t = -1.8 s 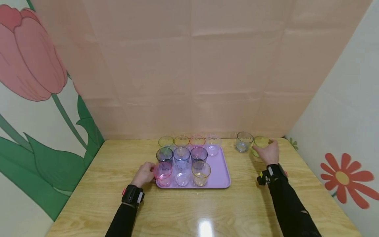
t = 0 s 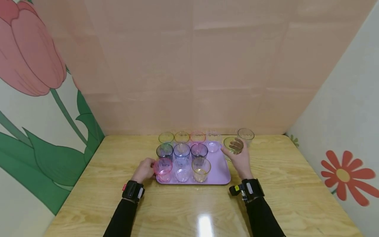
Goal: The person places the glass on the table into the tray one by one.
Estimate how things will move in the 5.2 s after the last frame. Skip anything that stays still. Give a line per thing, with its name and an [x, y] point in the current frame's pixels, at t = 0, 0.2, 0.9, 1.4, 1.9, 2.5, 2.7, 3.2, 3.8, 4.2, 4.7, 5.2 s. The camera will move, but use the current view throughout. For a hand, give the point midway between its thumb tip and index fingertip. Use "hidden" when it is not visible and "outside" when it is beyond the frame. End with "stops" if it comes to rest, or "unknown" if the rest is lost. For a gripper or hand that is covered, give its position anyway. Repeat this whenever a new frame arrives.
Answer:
light green glass: [232, 149] [228, 151] [221, 154] [218, 156] stops
right hand: [239, 143] [235, 145] [229, 149] [226, 152] [225, 152] [225, 151] [227, 151] [232, 147] [247, 139] [257, 136] stops

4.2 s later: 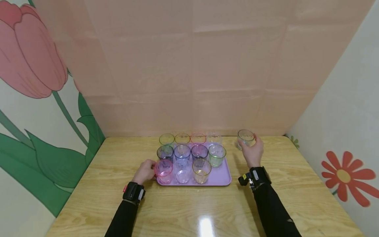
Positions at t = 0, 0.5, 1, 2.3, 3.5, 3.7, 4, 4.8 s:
smoky gray glass: [245, 140] [245, 140] [244, 140] [245, 147] [234, 154] [233, 155] [231, 160] [224, 170]
right hand: [257, 137] [258, 136] [256, 135] [252, 139] [240, 149] [239, 151] [236, 157] [232, 170]

